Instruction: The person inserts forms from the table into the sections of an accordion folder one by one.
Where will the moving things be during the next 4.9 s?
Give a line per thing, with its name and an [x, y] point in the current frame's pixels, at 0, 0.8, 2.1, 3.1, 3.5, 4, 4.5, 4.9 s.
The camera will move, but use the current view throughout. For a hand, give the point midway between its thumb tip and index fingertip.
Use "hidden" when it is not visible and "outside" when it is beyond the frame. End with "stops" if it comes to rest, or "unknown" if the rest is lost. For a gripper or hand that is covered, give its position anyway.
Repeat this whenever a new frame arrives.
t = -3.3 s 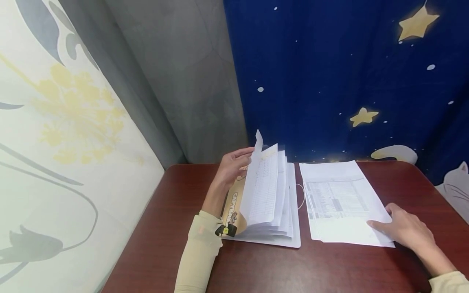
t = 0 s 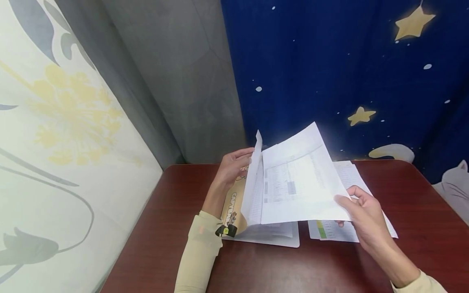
white form with gray table: hidden [282, 180] [268, 185] [266, 185] [263, 188] [263, 188] [266, 189] [267, 188]

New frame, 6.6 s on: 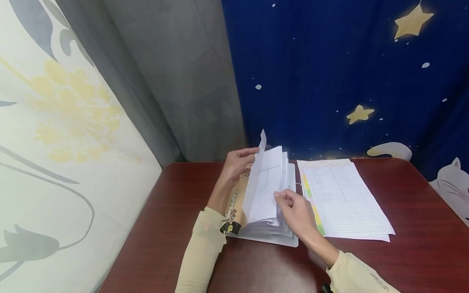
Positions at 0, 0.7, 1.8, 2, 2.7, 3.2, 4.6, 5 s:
form with yellow and green stripe: [341, 198] [341, 198] [341, 198] [341, 199] [341, 197] [342, 197] [345, 183] [337, 181]
right hand: [272, 199] [318, 203] [377, 214] [377, 218] [376, 221] [375, 220] [377, 204] [371, 202]

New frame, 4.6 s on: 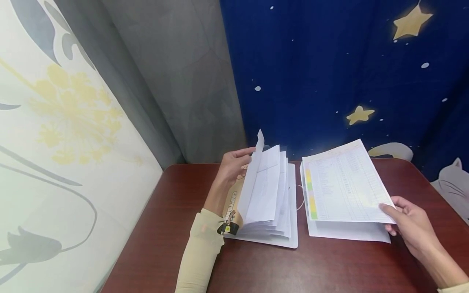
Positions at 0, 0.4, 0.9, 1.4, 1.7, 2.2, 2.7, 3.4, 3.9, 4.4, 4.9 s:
form with yellow and green stripe: [344, 184] [336, 182] [330, 186] [331, 182] [325, 186] [309, 184] [296, 185] [290, 189] [286, 191] [282, 190] [281, 191]
right hand: [376, 205] [370, 203] [363, 206] [366, 202] [357, 204] [335, 202] [318, 205] [296, 210] [285, 210] [277, 213] [274, 213]

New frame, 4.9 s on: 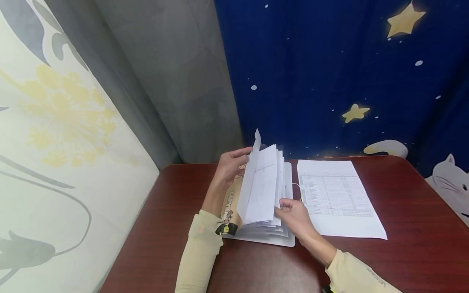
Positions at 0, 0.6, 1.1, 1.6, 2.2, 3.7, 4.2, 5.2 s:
right hand: [272, 212] [269, 208] [282, 203] [307, 200] [347, 198] [374, 226] [372, 236] [371, 237]

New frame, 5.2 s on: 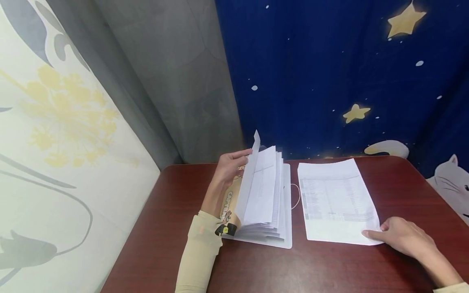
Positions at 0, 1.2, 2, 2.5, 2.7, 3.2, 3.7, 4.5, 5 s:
white form with printed table: [336, 200] [338, 193] [327, 185] [317, 189] [313, 190] [302, 193] [297, 195] [289, 195] [285, 195]
right hand: [373, 238] [365, 217] [354, 212] [343, 214] [339, 215] [322, 215] [315, 216] [292, 215] [282, 213]

